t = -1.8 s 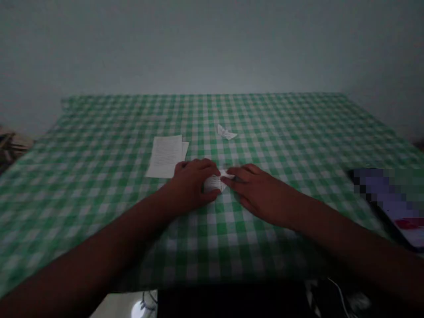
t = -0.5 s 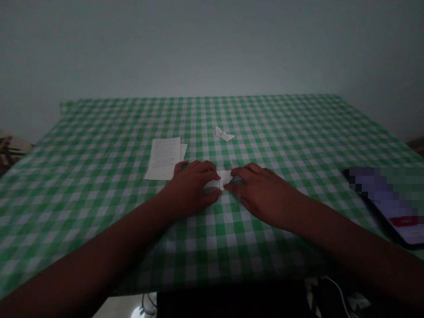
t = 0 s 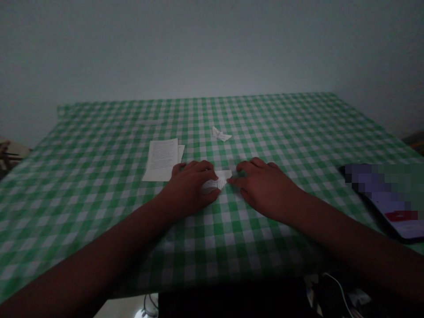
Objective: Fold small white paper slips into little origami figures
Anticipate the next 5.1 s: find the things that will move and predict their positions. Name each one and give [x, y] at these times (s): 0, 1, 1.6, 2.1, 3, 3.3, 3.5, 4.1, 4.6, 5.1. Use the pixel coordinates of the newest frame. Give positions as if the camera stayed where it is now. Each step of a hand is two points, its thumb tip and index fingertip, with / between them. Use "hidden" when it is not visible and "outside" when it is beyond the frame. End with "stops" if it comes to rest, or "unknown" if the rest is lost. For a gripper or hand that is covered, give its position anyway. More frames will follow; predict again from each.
left hand: [219, 192]/[218, 182] [221, 196]/[221, 187] [216, 196]/[223, 187] [217, 198]/[223, 187] [217, 198]/[222, 187] [217, 199]/[221, 187] [213, 203]/[222, 187] [208, 200]/[218, 185] [210, 200]/[218, 186] [217, 196]/[221, 188]
right hand: [240, 185]/[230, 184] [235, 179]/[236, 170] [227, 192]/[229, 180] [225, 194]/[230, 183] [232, 183]/[237, 176] [239, 173]/[241, 167] [235, 177]/[230, 177] [239, 193]/[221, 188] stops

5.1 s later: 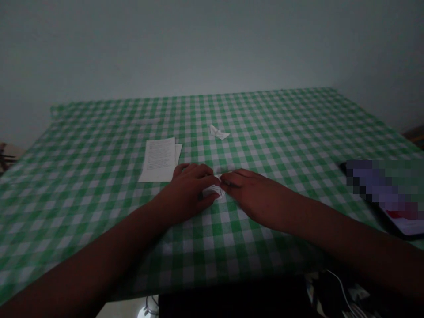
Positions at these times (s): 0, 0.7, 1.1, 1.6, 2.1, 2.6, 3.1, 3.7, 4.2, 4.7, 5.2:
left hand: [216, 196]/[219, 188] [213, 196]/[220, 186] [212, 197]/[220, 187] [213, 196]/[220, 185] [212, 196]/[220, 189] [212, 196]/[220, 190] [209, 201]/[220, 189] [206, 192]/[215, 188] [207, 197]/[213, 197] [213, 191]/[211, 191] [214, 191]/[214, 188]
right hand: [238, 195]/[218, 188] [227, 190]/[222, 190] [223, 197]/[220, 187] [224, 191]/[221, 187] [223, 189]/[221, 186] [222, 188]/[222, 186] [222, 193]/[221, 186] [224, 191]/[219, 186] [223, 192]/[220, 186] [222, 196]/[221, 191] [221, 197]/[222, 192]

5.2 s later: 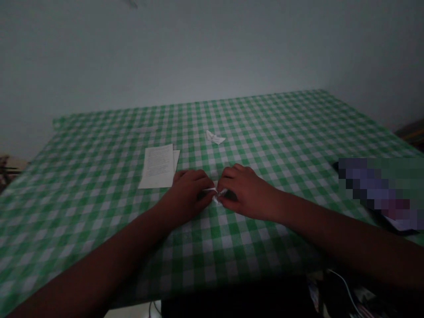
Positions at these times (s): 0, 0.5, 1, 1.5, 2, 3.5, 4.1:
left hand: [212, 194]/[213, 191] [212, 193]/[212, 189] [214, 198]/[215, 191] [214, 200]/[217, 190] [214, 199]/[216, 191] [215, 205]/[217, 192] [214, 197]/[216, 191]

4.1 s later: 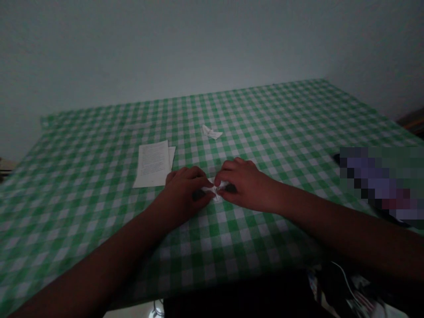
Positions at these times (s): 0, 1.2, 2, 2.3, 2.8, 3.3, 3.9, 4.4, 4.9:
left hand: [212, 195]/[214, 189] [212, 195]/[213, 189] [211, 196]/[214, 190] [212, 197]/[215, 189] [215, 208]/[215, 189] [215, 202]/[214, 191] [209, 194]/[213, 189] stops

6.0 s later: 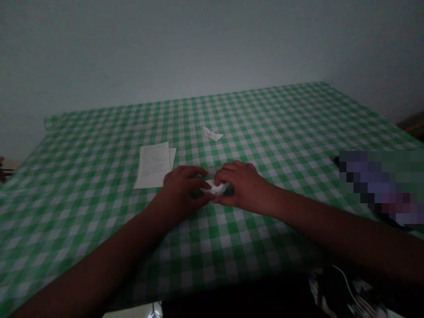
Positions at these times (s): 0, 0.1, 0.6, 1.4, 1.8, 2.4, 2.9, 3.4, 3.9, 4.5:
small folded white printed paper slip: [215, 189] [215, 189] [214, 190] [214, 191] [213, 190] [212, 192] [219, 197] stops
left hand: [209, 197]/[211, 191] [210, 197]/[211, 191] [208, 193]/[210, 191] [211, 200]/[212, 189] [200, 192]/[209, 189] [204, 199]/[212, 199] [210, 207]/[219, 199] [215, 214]/[221, 203] stops
right hand: [215, 202]/[217, 188] [215, 202]/[214, 188] [216, 201]/[213, 191] [217, 201]/[213, 192] [217, 201]/[213, 191] [225, 184]/[223, 176] [226, 190]/[229, 185] [224, 183]/[233, 182] [228, 202]/[239, 200] [229, 202]/[239, 200]

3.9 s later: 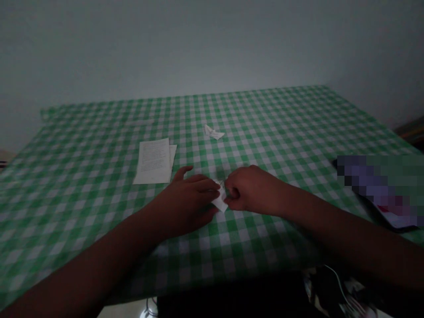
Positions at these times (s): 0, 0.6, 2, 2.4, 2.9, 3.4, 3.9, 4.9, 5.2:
left hand: [213, 210]/[221, 200] [213, 211]/[222, 201] [206, 206]/[218, 199] [205, 206]/[217, 201] [202, 197]/[218, 192] [206, 202]/[217, 193] [207, 199]/[213, 197] stops
right hand: [228, 200]/[238, 198] [229, 200]/[238, 198] [224, 179]/[234, 180] [229, 197]/[239, 196] [223, 177]/[233, 177] [227, 179]/[227, 180] [225, 205]/[221, 197] [225, 193]/[228, 198] [224, 193]/[233, 197]

